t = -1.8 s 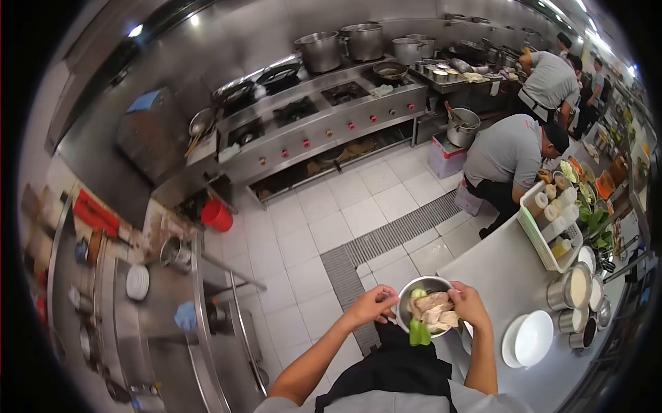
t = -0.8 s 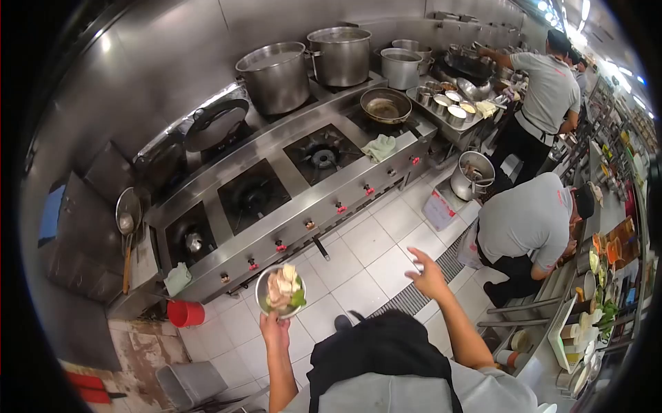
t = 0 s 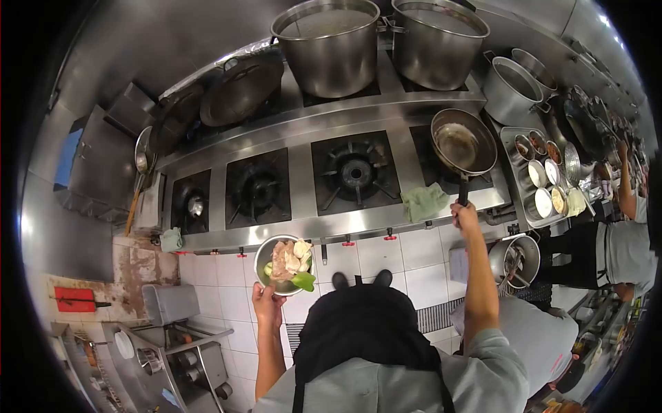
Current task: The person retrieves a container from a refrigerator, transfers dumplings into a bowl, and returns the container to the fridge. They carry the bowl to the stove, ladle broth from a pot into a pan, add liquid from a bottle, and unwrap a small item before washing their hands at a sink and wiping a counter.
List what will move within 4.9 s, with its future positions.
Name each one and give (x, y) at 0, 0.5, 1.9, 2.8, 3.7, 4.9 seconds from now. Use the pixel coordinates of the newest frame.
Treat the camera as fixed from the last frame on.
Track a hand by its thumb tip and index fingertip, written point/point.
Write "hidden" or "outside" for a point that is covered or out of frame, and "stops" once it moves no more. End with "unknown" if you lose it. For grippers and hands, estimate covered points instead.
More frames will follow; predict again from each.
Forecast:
small steel bowl: (284, 264) (307, 226) (316, 184) (343, 182) (323, 166) (336, 138)
meat pieces and green vegetables: (290, 262) (312, 227) (315, 181) (340, 180) (324, 166) (356, 158)
frying pan with black handle: (463, 142) (456, 148) (356, 160) stops
long steel ladle with wooden handle: (511, 268) (511, 268) (511, 268) (522, 262) (536, 266) (506, 39)
left hand: (272, 282)/(267, 284) (292, 241)/(289, 238) (308, 202)/(307, 198) (336, 201)/(335, 195) (313, 179)/(312, 176) (334, 153)/(335, 148)
right hand: (452, 203)/(455, 201) (446, 216)/(449, 215) (518, 278)/(519, 278) (502, 264)/(503, 267) (534, 285)/(532, 293) (518, 83)/(520, 86)

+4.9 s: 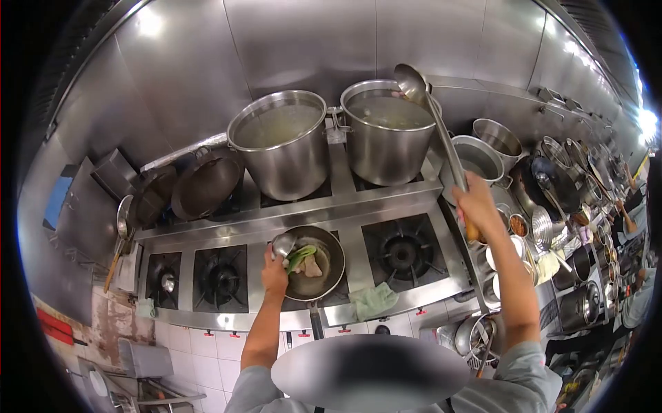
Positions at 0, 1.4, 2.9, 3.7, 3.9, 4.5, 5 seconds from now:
small steel bowl: (282, 246) (375, 163) (358, 208) (375, 242) (386, 219) (397, 155) (329, 216)
long steel ladle with wooden handle: (442, 136) (437, 163) (436, 110) (444, 99) (445, 99) (461, 118) (400, 227)
left hand: (281, 260)/(281, 255) (367, 165)/(362, 170) (341, 218)/(339, 221) (359, 252)/(358, 254) (370, 230)/(369, 232) (388, 161)/(385, 166) (326, 222)/(321, 229)
right hand: (454, 187)/(457, 188) (489, 165)/(469, 179) (456, 137)/(457, 137) (463, 92)/(452, 100) (467, 90)/(456, 100) (494, 116)/(481, 121) (448, 238)/(429, 245)

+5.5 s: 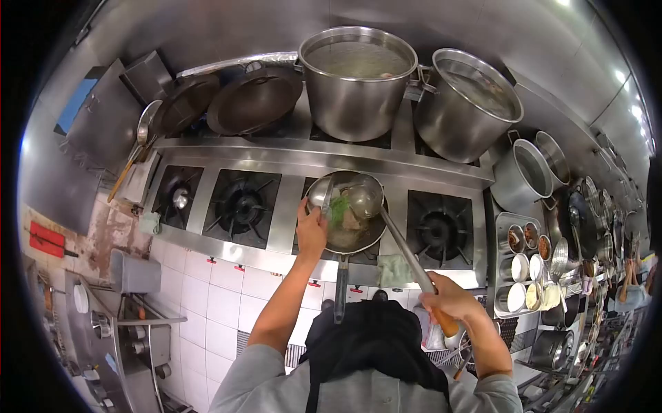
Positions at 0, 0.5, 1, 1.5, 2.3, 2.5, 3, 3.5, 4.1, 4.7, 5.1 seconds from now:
small steel bowl: (321, 196) (346, 198) (409, 215) (453, 182) (468, 138) (411, 178) (321, 201) (312, 216) (306, 294) (274, 363) (241, 406)
long steel ladle with wooden handle: (404, 251) (520, 145) (542, 118) (548, 119) (549, 168) (492, 222) (402, 264) (405, 258) (466, 238) (457, 237) hidden
left hand: (322, 216)/(320, 214) (334, 211)/(334, 209) (396, 227)/(395, 223) (440, 191)/(437, 192) (459, 143)/(454, 147) (405, 181)/(399, 188) (323, 222)/(321, 218) (313, 228)/(310, 226) (306, 315)/(306, 315) (283, 374)/(281, 371) outside
right hand: (421, 299)/(418, 285) (557, 230)/(542, 209) (560, 159)/(557, 156) (566, 136)/(559, 134) (590, 204)/(572, 196) (542, 249)/(518, 249) (418, 310)/(415, 296) (418, 312)/(423, 291) (467, 286)/(464, 272) (451, 273)/(454, 261) (323, 345)/(325, 330)

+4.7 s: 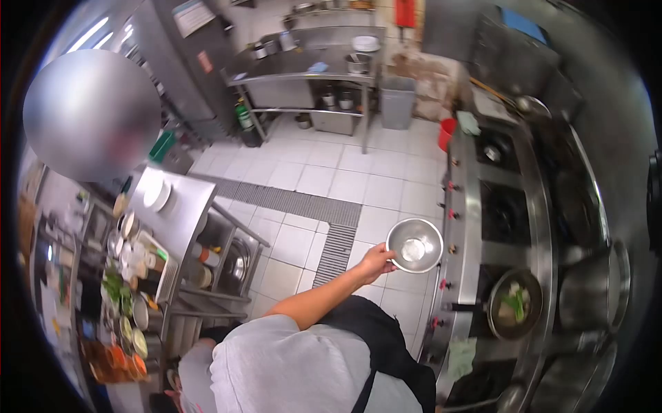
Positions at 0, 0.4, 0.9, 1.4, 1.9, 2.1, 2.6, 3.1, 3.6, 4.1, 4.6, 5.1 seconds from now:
small steel bowl: (415, 246) (337, 199) (200, 176) (111, 207) (111, 242) (110, 240) hidden hidden hidden hidden hidden hidden
long steel ladle with wooden handle: (478, 405) hidden hidden hidden hidden hidden (463, 404) stops
green stove lighter: hidden hidden (169, 265) (169, 265) hidden hidden hidden hidden hidden hidden (166, 250) hidden
left hand: (402, 253)/(401, 251) (326, 210)/(325, 215) (197, 190)/(199, 195) (111, 215)/(114, 216) (109, 243)/(113, 243) (109, 231)/(111, 232) (254, 175)/(260, 170) (349, 269)/(359, 273) (446, 307)/(452, 298) (456, 321)/(448, 316) (434, 334)/(429, 328) (447, 275)/(441, 274)
right hand: (446, 404)/(453, 406) (474, 293)/(482, 294) (365, 237)/(366, 237) (311, 150)/(312, 149) (338, 244)/(342, 241) (330, 255)/(334, 254) (314, 274)/(316, 279) (327, 363)/(333, 361) (333, 383)/(341, 383) (288, 387)/(292, 392) (161, 263)/(155, 247) (165, 260)/(165, 248)

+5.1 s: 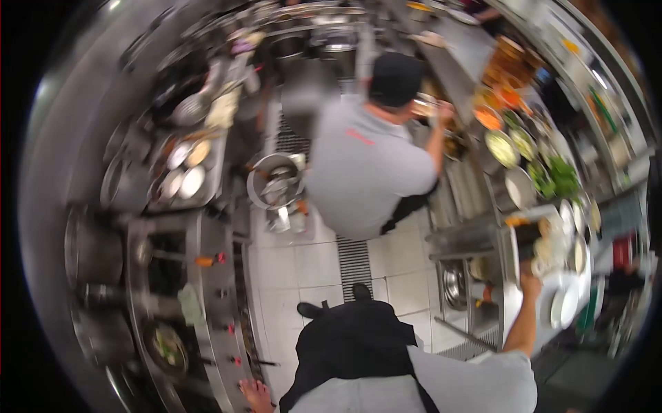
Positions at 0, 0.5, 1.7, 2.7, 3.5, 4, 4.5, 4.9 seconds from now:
green stove lighter: hidden hidden hidden (318, 276) (546, 270) hidden hidden hidden
light green cloth: (190, 305) (190, 305) (190, 305) (190, 305) (190, 305) (190, 305) (190, 305) (187, 281)

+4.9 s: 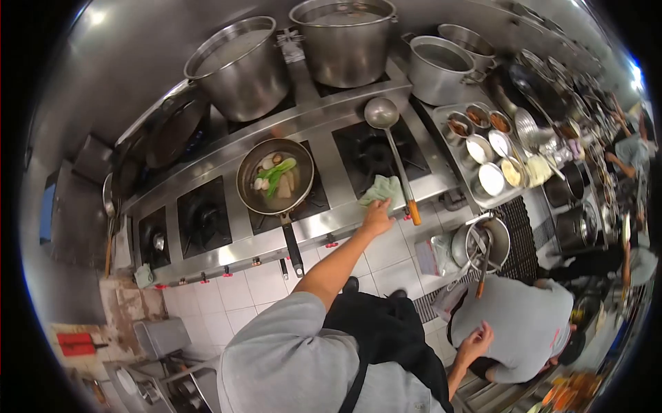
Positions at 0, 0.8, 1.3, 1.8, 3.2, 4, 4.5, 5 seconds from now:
long steel ladle with wooden handle: (397, 160) (397, 160) (397, 160) (391, 160) (428, 183) (443, 185) (450, 192) (451, 196)
small metal spoon: hidden (511, 154) (511, 154) (511, 154) (530, 178) (525, 191) (529, 181) (523, 168)
left hand: (393, 217)/(389, 197) (302, 243)/(287, 245) (379, 230)/(363, 221) (412, 192)/(416, 199) (439, 238)/(435, 235) (451, 239)/(446, 235) (454, 243)/(449, 240) (450, 251)/(445, 248)
right hand: (480, 330)/(485, 321) (487, 217)/(485, 214) (500, 216)/(501, 211) (515, 180)/(520, 176) (542, 181)/(537, 182) (540, 194)/(533, 194) (545, 186)/(538, 186) (532, 166)/(528, 166)

